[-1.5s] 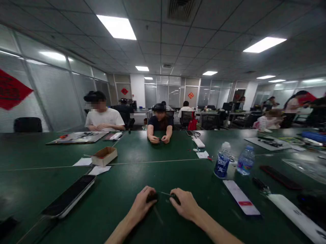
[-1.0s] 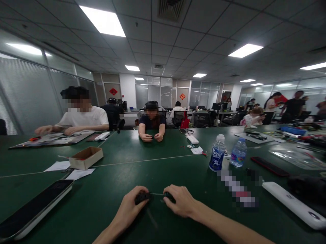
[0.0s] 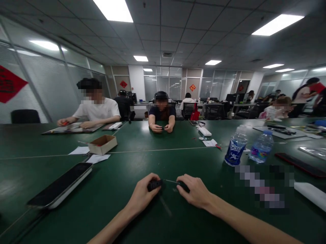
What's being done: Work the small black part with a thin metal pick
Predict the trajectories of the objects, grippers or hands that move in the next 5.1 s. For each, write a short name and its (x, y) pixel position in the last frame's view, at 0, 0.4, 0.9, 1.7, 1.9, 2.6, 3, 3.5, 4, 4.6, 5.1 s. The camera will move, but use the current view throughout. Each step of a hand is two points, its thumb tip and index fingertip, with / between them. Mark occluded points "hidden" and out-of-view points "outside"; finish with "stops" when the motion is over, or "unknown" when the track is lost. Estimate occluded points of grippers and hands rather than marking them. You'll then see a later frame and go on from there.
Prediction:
thin metal pick with dark handle: (178, 182) (177, 185) (177, 185) (177, 186) (176, 186) (178, 184) (177, 187) stops
left hand: (159, 186)/(160, 183) (160, 186)/(161, 182) (160, 186)/(163, 180) (159, 184)/(163, 175) (160, 184)/(164, 179) (161, 186)/(164, 186) (161, 183)/(163, 183) (162, 184)/(164, 183) (161, 184)/(163, 185) (161, 183)/(165, 179) (162, 186)/(164, 184)
right hand: (179, 187)/(178, 183) (179, 189)/(177, 185) (179, 189)/(176, 184) (179, 192)/(175, 185) (179, 191)/(176, 185) (180, 189)/(177, 183) (180, 191)/(177, 186) stops

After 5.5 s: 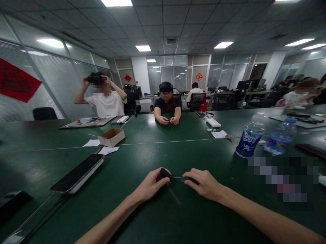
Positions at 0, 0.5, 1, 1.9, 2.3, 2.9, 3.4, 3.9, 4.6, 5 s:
small black part: (164, 174) (164, 173) (164, 174) (164, 176) (166, 180) (166, 180) (168, 181) (163, 180) (165, 176) (166, 177)
right hand: (188, 182)/(184, 177) (188, 182)/(183, 177) (188, 179)/(184, 178) (189, 180)/(185, 180) (189, 181)/(185, 182) (189, 190)/(186, 184) (190, 183)/(186, 180) stops

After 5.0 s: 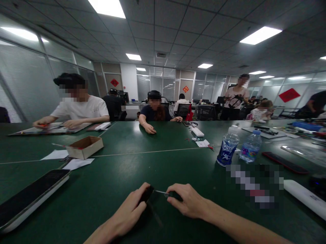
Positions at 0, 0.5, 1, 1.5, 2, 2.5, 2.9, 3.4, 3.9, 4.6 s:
left hand: (146, 200)/(154, 191) (145, 198)/(154, 195) (147, 200)/(154, 188) (150, 199)/(154, 183) (152, 200)/(154, 181) (151, 204)/(155, 188) (148, 196)/(156, 188) (148, 192)/(155, 185) (149, 194)/(154, 183) (151, 200)/(153, 188)

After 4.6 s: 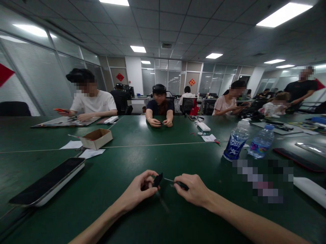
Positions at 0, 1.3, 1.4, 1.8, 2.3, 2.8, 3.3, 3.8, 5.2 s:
small black part: (158, 180) (159, 180) (159, 179) (159, 179) (159, 179) (159, 179) (159, 179) (159, 180) (158, 189)
thin metal pick with dark handle: (176, 182) (176, 181) (177, 182) (177, 182) (176, 182) (177, 182) (177, 182) (177, 182) (177, 190)
left hand: (159, 188)/(160, 177) (158, 185)/(162, 177) (158, 185)/(162, 176) (157, 182)/(161, 176) (157, 182)/(161, 178) (156, 182)/(161, 180) (156, 182)/(160, 181) (156, 182)/(160, 181) (158, 196)/(162, 187)
right hand: (177, 186)/(175, 185) (178, 187)/(175, 184) (178, 187)/(174, 182) (179, 187)/(174, 182) (179, 187)/(175, 183) (180, 187)/(174, 183) (180, 189)/(174, 184) (179, 189)/(174, 184) (181, 198)/(176, 192)

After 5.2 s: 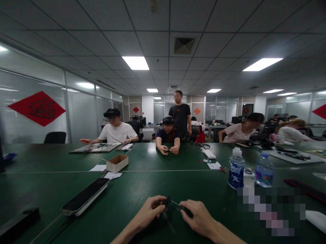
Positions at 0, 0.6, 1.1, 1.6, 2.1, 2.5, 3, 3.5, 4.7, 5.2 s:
left hand: (166, 207)/(169, 203) (161, 210)/(170, 200) (162, 207)/(169, 206) (165, 204)/(169, 197) (167, 210)/(168, 195) (168, 212)/(169, 194) (168, 210)/(169, 198) (167, 212)/(168, 199) (166, 217)/(170, 201) (166, 217)/(170, 202)

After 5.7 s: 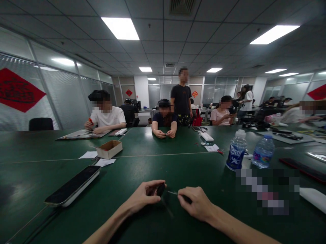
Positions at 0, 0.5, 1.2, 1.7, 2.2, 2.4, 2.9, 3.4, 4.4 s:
thin metal pick with dark handle: (180, 195) (179, 193) (179, 194) (179, 196) (179, 196) (179, 206) (179, 196) stops
left hand: (163, 199)/(166, 182) (163, 202)/(167, 184) (161, 203)/(166, 185) (161, 204)/(166, 187) (161, 204)/(166, 188) (161, 199)/(166, 185) (161, 202)/(166, 185) (161, 202)/(166, 185) (160, 205)/(166, 188)
right hand: (181, 198)/(179, 198) (181, 197)/(179, 197) (181, 198)/(178, 199) (181, 200)/(179, 200) (181, 199)/(179, 199) (181, 206)/(178, 207) (180, 198)/(178, 197) stops

